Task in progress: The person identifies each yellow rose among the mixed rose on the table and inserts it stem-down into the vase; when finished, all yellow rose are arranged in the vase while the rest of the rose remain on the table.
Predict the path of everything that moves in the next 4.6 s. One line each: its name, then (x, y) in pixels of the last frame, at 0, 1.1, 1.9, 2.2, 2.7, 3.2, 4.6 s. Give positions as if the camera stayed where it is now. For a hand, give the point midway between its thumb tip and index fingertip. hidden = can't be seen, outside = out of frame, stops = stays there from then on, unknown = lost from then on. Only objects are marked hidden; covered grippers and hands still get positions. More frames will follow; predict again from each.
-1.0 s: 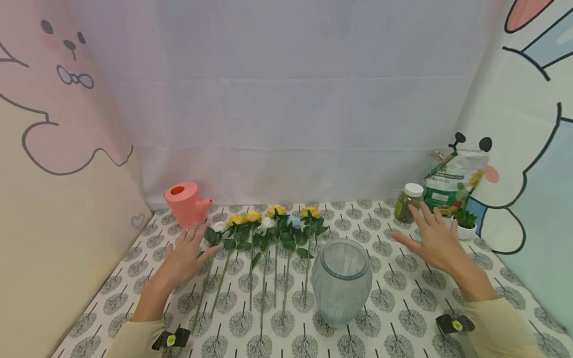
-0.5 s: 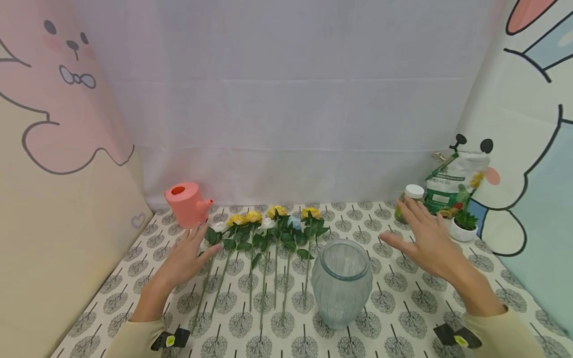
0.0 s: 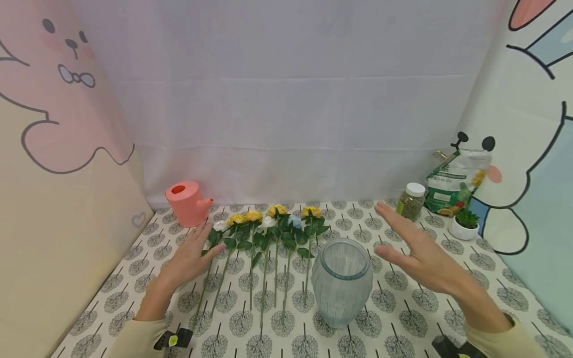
yellow rose: (237, 220) (237, 220) (237, 220) (237, 220) (238, 219) (234, 217) (226, 188)
left hand: (216, 233) (216, 234) (234, 233) (235, 233) (230, 237) (230, 236) (232, 205)
right hand: (374, 225) (345, 253) stops

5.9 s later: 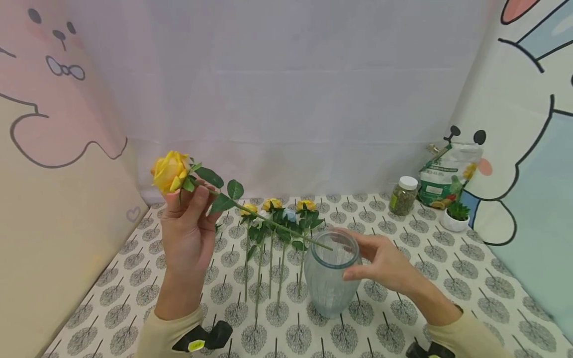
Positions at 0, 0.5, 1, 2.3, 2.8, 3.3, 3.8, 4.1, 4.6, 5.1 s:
yellow rose: (171, 173) (228, 172) (265, 181) (302, 197) (309, 204) (315, 207) stops
left hand: (200, 185) (251, 188) (279, 197) (310, 212) (314, 216) (318, 219) (320, 221) (317, 223) (304, 218) (252, 201)

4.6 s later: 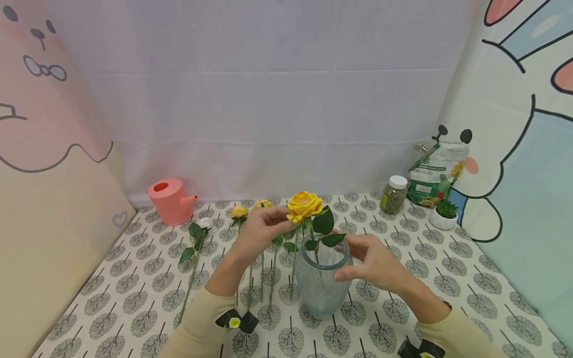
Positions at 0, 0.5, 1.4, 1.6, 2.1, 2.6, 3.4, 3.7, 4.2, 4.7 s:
yellow rose: (239, 213) (239, 213) (239, 213) (239, 213) (235, 214) (234, 214) (225, 206) (225, 195) (222, 178) (204, 161)
left hand: (294, 219) (242, 202) (237, 225) (236, 225) (234, 226) (233, 224) (227, 216) (226, 203) (225, 188) (211, 178)

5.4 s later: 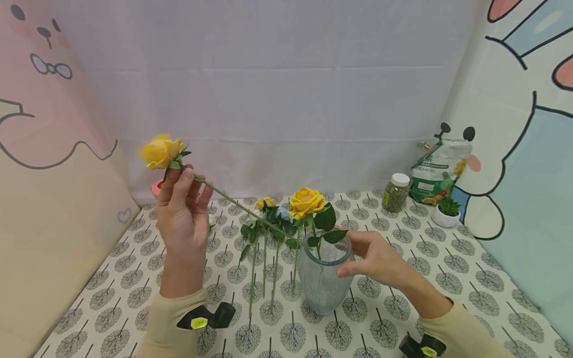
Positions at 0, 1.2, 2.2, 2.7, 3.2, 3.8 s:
yellow rose: (162, 153) (240, 172) (287, 186) (298, 190) (307, 195) (314, 199)
left hand: (183, 169) (253, 189) (295, 203) (303, 208) (311, 213) (315, 220)

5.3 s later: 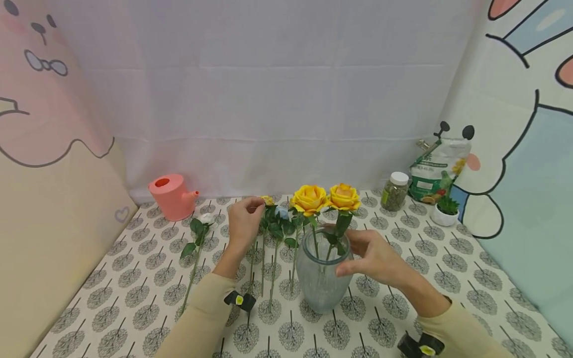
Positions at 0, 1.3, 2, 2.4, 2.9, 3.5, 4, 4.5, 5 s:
yellow rose: (267, 201) (265, 203) (262, 195) (255, 190) (249, 185) (244, 178) (245, 179) (250, 176) (245, 168)
left hand: (263, 204) (265, 222) (260, 216) (255, 208) (251, 197) (251, 193) (250, 194) (252, 190) (248, 183)

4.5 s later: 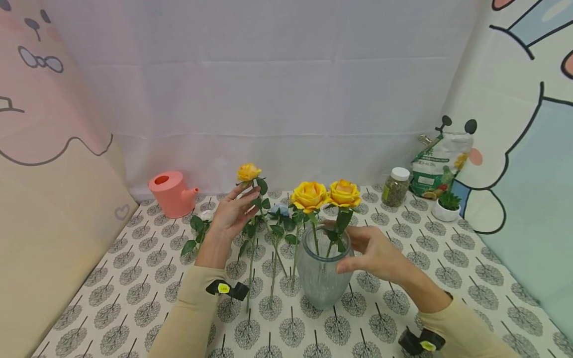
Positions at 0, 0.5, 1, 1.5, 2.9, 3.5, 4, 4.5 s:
yellow rose: (249, 173) (243, 165) (234, 164) (173, 155) (191, 167) (216, 170) (251, 175) (270, 177)
left hand: (252, 187) (248, 181) (241, 177) (192, 170) (213, 180) (238, 185) (265, 188) (281, 194)

